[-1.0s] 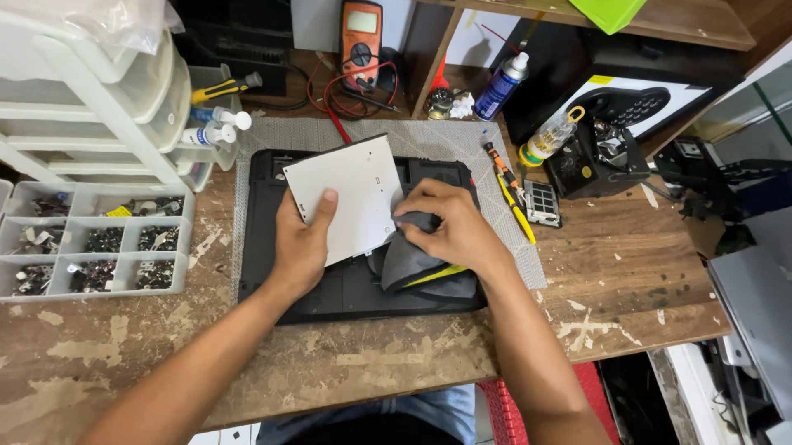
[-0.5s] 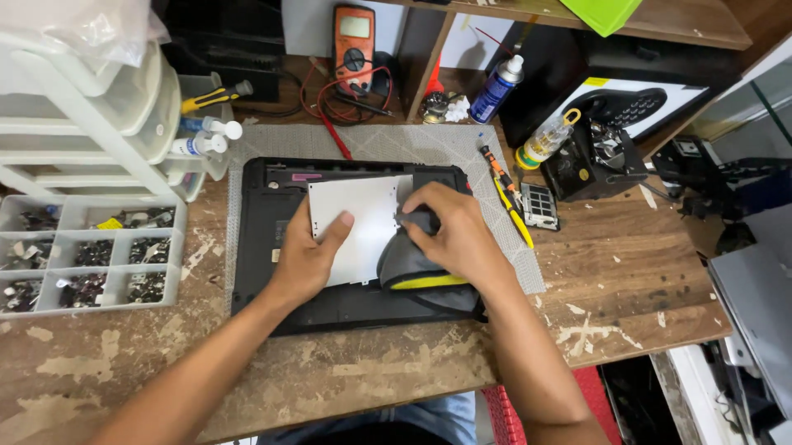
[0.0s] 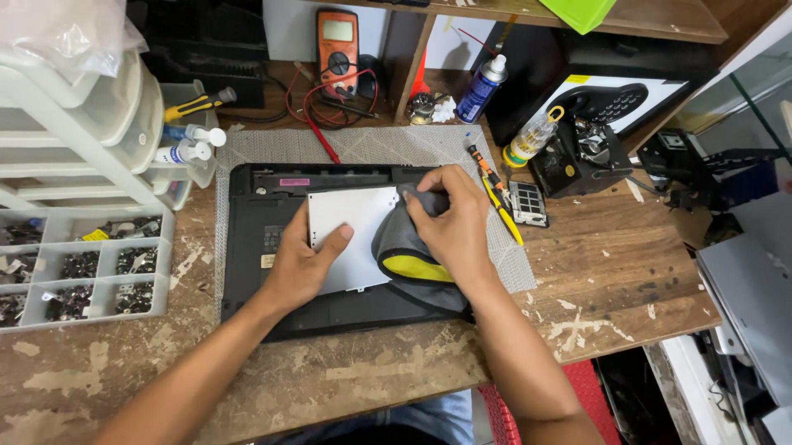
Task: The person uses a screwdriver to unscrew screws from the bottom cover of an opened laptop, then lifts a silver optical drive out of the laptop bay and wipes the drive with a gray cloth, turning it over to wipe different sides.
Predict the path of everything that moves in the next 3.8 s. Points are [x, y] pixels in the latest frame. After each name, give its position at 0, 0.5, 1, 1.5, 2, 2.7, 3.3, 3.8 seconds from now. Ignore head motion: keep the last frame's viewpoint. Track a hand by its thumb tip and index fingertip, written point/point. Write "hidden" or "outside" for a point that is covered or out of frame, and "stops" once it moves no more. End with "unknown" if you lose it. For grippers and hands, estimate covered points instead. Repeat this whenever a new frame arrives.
silver optical drive: [354, 237] [345, 230] [325, 215] [318, 202] [316, 197] [313, 182] [308, 178] [313, 187]
gray and yellow cloth: [418, 253] [430, 250] [413, 265] [416, 272] [399, 273] [392, 272] [389, 260] [401, 260]
left hand: [355, 226]/[347, 206] [339, 216]/[329, 207] [310, 200]/[303, 192] [289, 190]/[288, 185] [313, 192]/[295, 186] [322, 201]/[302, 191] [319, 192]/[298, 190] [325, 196]/[299, 190]
right hand: [409, 195]/[423, 190] [409, 191]/[428, 188] [382, 230]/[372, 223] [397, 249]/[388, 240] [371, 239]/[381, 232] [359, 237]/[374, 229] [370, 218]/[386, 214] [390, 196]/[403, 192]

